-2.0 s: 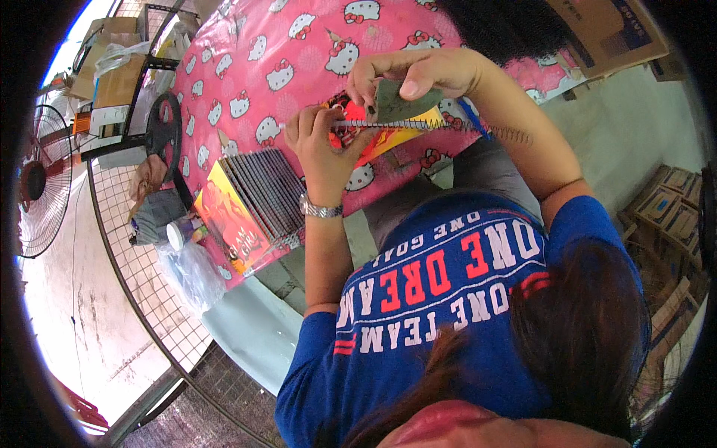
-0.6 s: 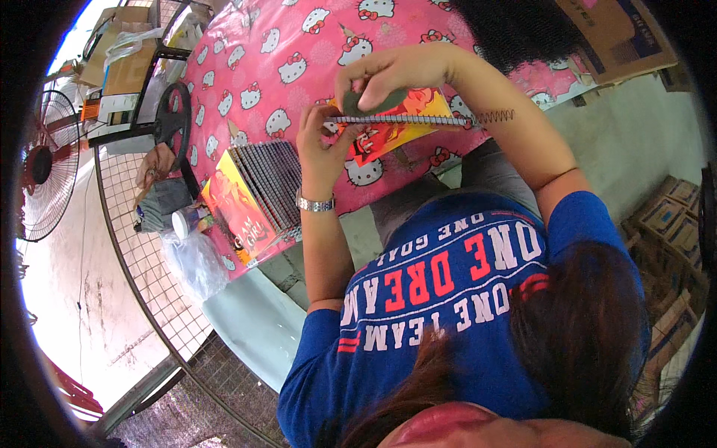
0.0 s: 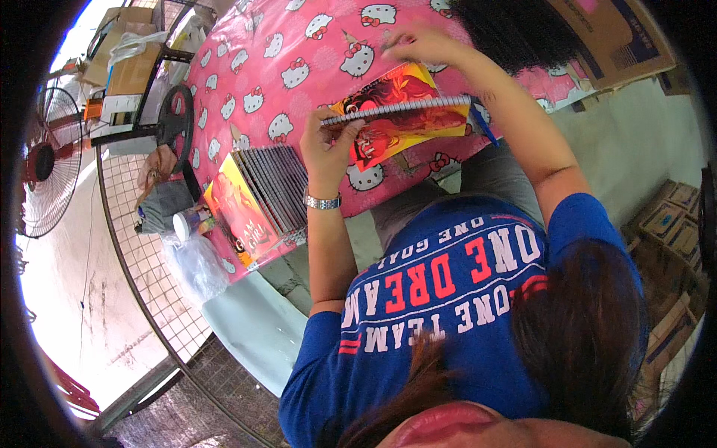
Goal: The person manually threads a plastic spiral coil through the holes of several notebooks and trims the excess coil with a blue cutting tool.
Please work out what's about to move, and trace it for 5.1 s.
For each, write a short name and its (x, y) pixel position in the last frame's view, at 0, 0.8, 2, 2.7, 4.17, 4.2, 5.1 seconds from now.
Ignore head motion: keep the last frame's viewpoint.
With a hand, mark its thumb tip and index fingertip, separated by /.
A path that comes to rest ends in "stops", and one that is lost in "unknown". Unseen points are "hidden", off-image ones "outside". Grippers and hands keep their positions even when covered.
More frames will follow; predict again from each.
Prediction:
orange and yellow Glam Girl notebook: (401, 120) (378, 93) (242, 194) (237, 210) stops
orange and yellow Glam Girl notebook: (389, 99) (389, 99) (389, 99) (389, 99) (389, 99) (389, 99) (356, 116)
black spiral coil: (403, 106) (363, 76) (254, 179) (252, 195) hidden hidden hidden
dark green rubber pad: (406, 48) (436, 52) stops
blue-handled cutting pliers: (483, 121) (403, 143) (418, 127) (464, 107) (477, 116) stops
left hand: (355, 123)/(335, 115) (332, 127)/(332, 126) (214, 201)/(196, 200) (237, 200)/(218, 192) (464, 144)/(479, 126) (437, 105)/(449, 90) (376, 114)/(379, 99)
right hand: (387, 61)/(386, 50) (411, 152)/(399, 114) (430, 136)/(417, 108) (472, 111)/(467, 90) (477, 28)/(476, 21) (477, 28)/(476, 23) (447, 93)/(429, 77)

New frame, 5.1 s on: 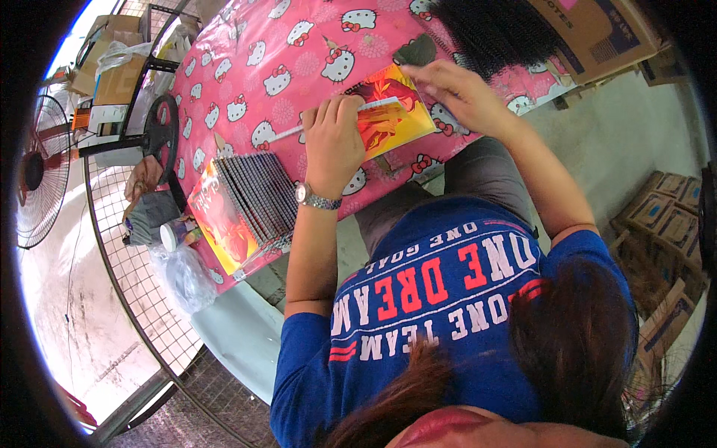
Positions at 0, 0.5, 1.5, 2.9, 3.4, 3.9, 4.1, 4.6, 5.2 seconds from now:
orange and yellow Glam Girl notebook: (336, 119) (342, 115) (337, 113) (358, 113) (359, 117) (376, 114) (391, 117) (387, 118) (349, 87)
black spiral coil: (450, 87) (453, 103) (449, 114) (443, 126) (417, 120) (425, 116) (422, 110) (404, 107) (334, 77)
dark green rubber pad: (416, 52) (416, 52) (409, 55) (404, 94) (391, 92) (385, 95) (393, 79) (358, 90) (399, 48)
left hand: (356, 116)/(358, 101) (379, 115)/(364, 107) (387, 116)/(369, 100) (389, 127)/(363, 104) (372, 124)/(345, 105) (383, 121)/(354, 104) (374, 114)/(347, 98) (353, 113)/(331, 102) (310, 126)/(304, 119)
right hand: (426, 92)/(408, 77) (414, 102)/(401, 93) (416, 66)/(409, 48) (411, 110)/(380, 93) (409, 96)/(365, 87) (396, 105)/(365, 94) (412, 76)/(363, 73) (373, 96)/(349, 90) (433, 91)/(432, 69)

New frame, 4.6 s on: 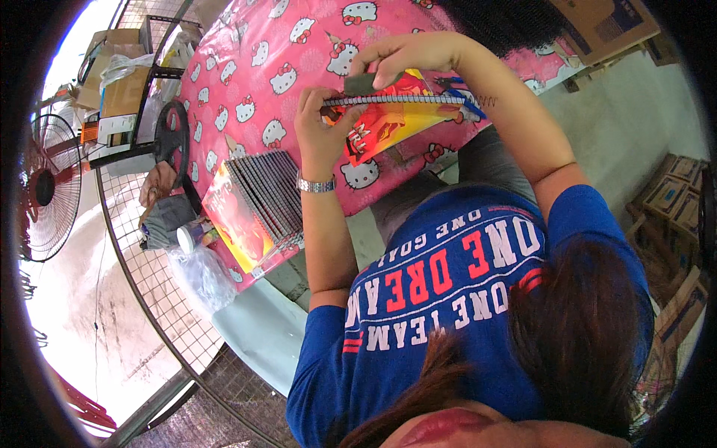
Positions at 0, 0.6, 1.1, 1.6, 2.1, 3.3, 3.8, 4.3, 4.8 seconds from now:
orange and yellow Glam Girl notebook: (394, 111) (354, 82) (370, 83) (357, 78) (223, 222) (233, 222) stops
orange and yellow Glam Girl notebook: (387, 132) (387, 132) (387, 132) (387, 132) (387, 132) (384, 105) (329, 118) stops
black spiral coil: (410, 99) (338, 72) (359, 68) (341, 70) (194, 242) hidden hidden hidden hidden
black spiral coil: hidden hidden hidden hidden hidden (445, 35) (450, 84) (449, 97) (450, 104)
dark green rubber pad: (361, 85) (400, 39) stops
blue-handled cutting pliers: (466, 101) (460, 98) (369, 138) (361, 150) (459, 98) (462, 106) stops
left hand: (360, 108)/(337, 97) (318, 122)/(312, 116) (328, 118)/(318, 113) (318, 122)/(316, 114) (213, 265)/(208, 261) (378, 76)/(371, 66) (359, 112)/(356, 99) (377, 111)/(363, 105) (380, 114)/(365, 110)
right hand: (378, 90)/(354, 85) (441, 80)/(438, 57) (385, 152)/(367, 113) (355, 149)/(346, 139) (458, 90)/(455, 69) (446, 38)/(434, 30) (417, 91)/(398, 77) (408, 103)/(388, 94) (415, 103)/(389, 97)

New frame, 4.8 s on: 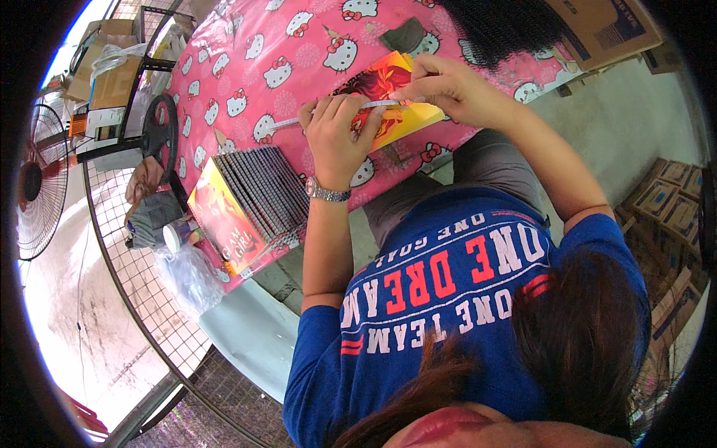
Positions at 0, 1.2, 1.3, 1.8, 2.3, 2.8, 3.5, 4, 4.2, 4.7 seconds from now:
orange and yellow Glam Girl notebook: (336, 112) (348, 112) (356, 108) (360, 102) (364, 106) (362, 112) (371, 109) (387, 113) (395, 111) (402, 103)
black spiral coil: (454, 103) (453, 118) (456, 119) (460, 122) (457, 116) (434, 114) (413, 109) (407, 110) (411, 107) (414, 91)
dark green rubber pad: (402, 36) (412, 90) (415, 92) (422, 91) (404, 92) (389, 85) (358, 94) (356, 91) (363, 86) (377, 32)
left hand: (380, 111)/(365, 106) (395, 120)/(370, 107) (403, 120)/(381, 106) (401, 122)/(381, 101) (403, 121)/(376, 102) (383, 119)/(352, 104) (372, 115)/(337, 98) (347, 115)/(333, 103) (355, 110)/(336, 95) (352, 102)/(337, 92)
right hand: (417, 100)/(392, 93) (414, 94)/(391, 88) (430, 99)/(406, 96) (422, 99)/(397, 93) (408, 103)/(387, 95) (397, 92)/(363, 91) (370, 101)/(353, 97) (367, 102)/(352, 91) (370, 96)/(358, 87) (371, 49)/(373, 40)

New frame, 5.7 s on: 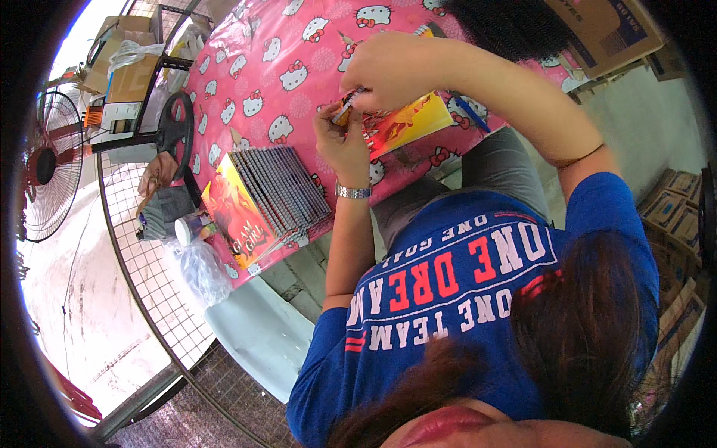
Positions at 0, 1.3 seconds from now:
black spiral coil: (353, 97) (386, 65)
blue-handled cutting pliers: (468, 111) (379, 129)
right hand: (368, 105)/(367, 94) (390, 146)/(375, 103)

